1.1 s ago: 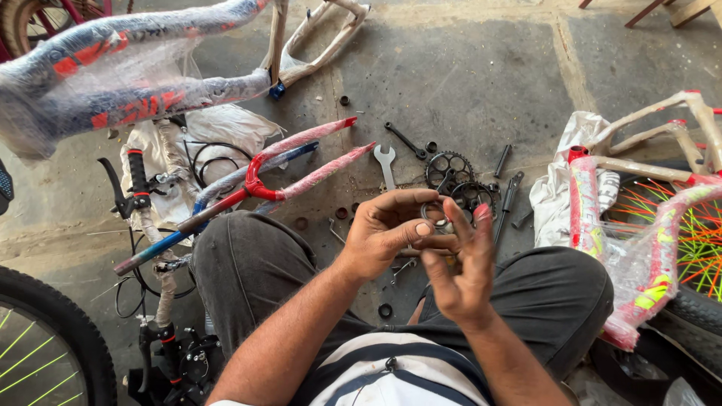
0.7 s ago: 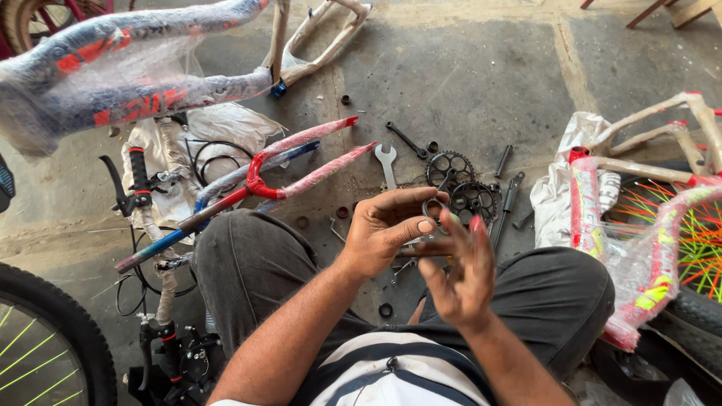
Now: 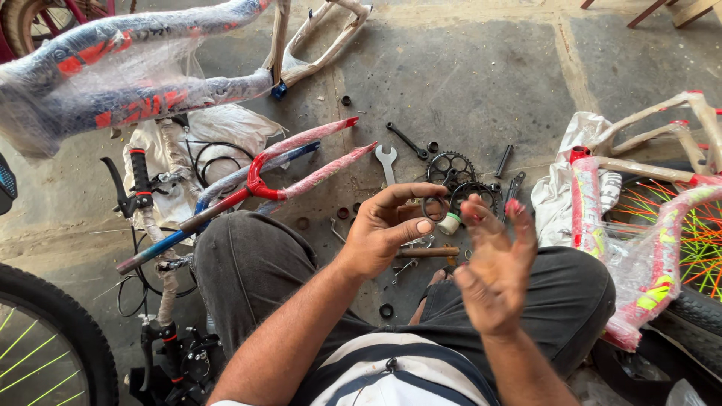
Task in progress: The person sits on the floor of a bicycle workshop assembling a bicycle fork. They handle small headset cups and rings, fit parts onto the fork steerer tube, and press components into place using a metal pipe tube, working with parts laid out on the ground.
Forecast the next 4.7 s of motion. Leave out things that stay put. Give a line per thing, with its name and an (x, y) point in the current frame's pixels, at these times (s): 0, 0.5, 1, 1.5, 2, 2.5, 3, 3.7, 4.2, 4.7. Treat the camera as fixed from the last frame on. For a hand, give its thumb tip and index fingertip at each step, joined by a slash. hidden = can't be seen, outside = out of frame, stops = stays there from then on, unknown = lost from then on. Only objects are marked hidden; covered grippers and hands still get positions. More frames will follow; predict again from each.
small metal bearing ring: (434, 209) (435, 213) (436, 212) (440, 217) (435, 214) (434, 211) (441, 224) (437, 219) (442, 230) (437, 221)
left hand: (430, 227)/(437, 192) (430, 227)/(432, 195) (430, 226)/(433, 195) (433, 235)/(440, 200) (430, 227)/(435, 198) (431, 227)/(432, 192) (428, 234)/(441, 206) stops
right hand: (450, 270)/(509, 206) (433, 261)/(501, 213) (434, 260)/(500, 206) (457, 233)/(492, 178) (422, 259)/(486, 228) (434, 261)/(498, 214) (455, 246)/(509, 191) (435, 260)/(501, 218) (458, 247)/(505, 191) (433, 257)/(482, 228)

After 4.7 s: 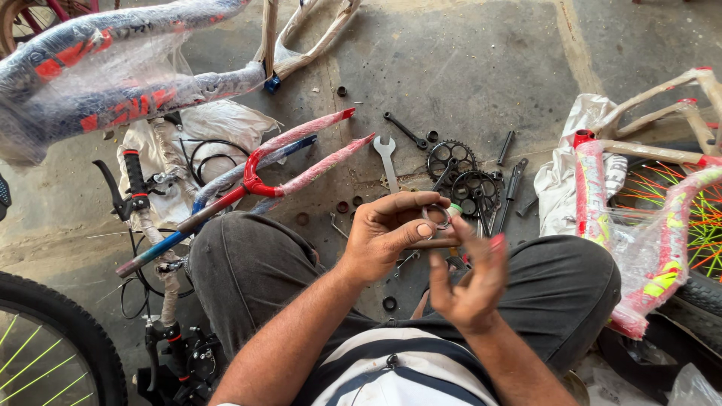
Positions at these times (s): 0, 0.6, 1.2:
left hand: (430, 227)/(440, 199) (433, 229)/(438, 197) (426, 222)/(429, 189)
right hand: (434, 251)/(484, 222) (418, 262)/(484, 230) (451, 260)/(527, 214)

